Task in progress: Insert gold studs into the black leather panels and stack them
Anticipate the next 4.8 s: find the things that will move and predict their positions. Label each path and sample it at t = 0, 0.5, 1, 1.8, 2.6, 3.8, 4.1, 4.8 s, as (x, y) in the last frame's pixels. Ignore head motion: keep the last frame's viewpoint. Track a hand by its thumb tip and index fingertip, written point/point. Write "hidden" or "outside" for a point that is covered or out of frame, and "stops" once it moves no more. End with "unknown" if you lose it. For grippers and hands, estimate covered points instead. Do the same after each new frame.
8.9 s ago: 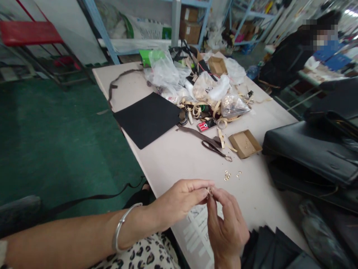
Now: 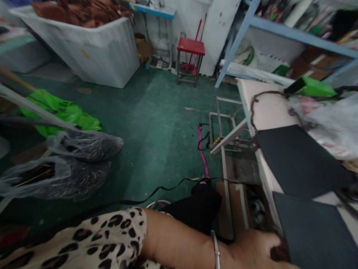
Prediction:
black leather panel: (316, 233) outside outside outside outside outside outside outside
left hand: outside/(295, 268) (329, 259)/(318, 265) outside outside outside outside outside outside

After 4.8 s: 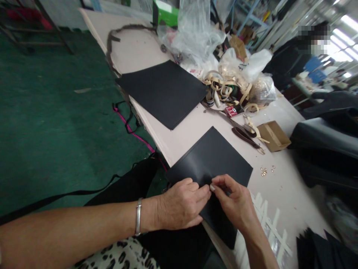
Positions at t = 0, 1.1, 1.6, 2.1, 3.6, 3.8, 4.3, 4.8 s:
black leather panel: (213, 178) (209, 169) outside outside stops
black leather panel: (165, 91) (165, 91) (165, 91) (165, 91) (191, 162) (195, 172) (189, 182) (188, 182)
gold stud: hidden (214, 184) outside hidden hidden hidden hidden hidden
gold stud: hidden hidden hidden (211, 228) hidden hidden (188, 179) (186, 179)
left hand: (204, 217)/(211, 193) (198, 198)/(215, 198) (218, 242)/(228, 229) (216, 192)/(229, 202) (153, 152)/(148, 148) (169, 163)/(164, 162) (173, 191)/(180, 175) (176, 177)/(182, 179)
right hand: (214, 186)/(212, 185) (243, 191)/(251, 181) outside unknown

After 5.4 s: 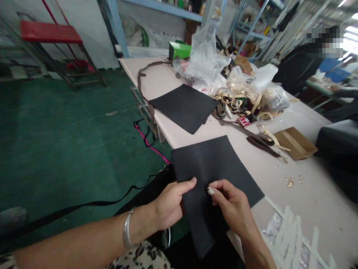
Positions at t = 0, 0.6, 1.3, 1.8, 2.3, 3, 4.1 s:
black leather panel: (214, 188) (211, 189) (210, 186) (224, 174) (260, 198) (260, 196) (243, 194)
right hand: (211, 190)/(209, 192) (214, 190)/(214, 191) (211, 189)/(212, 191) (229, 180)/(233, 180) unknown

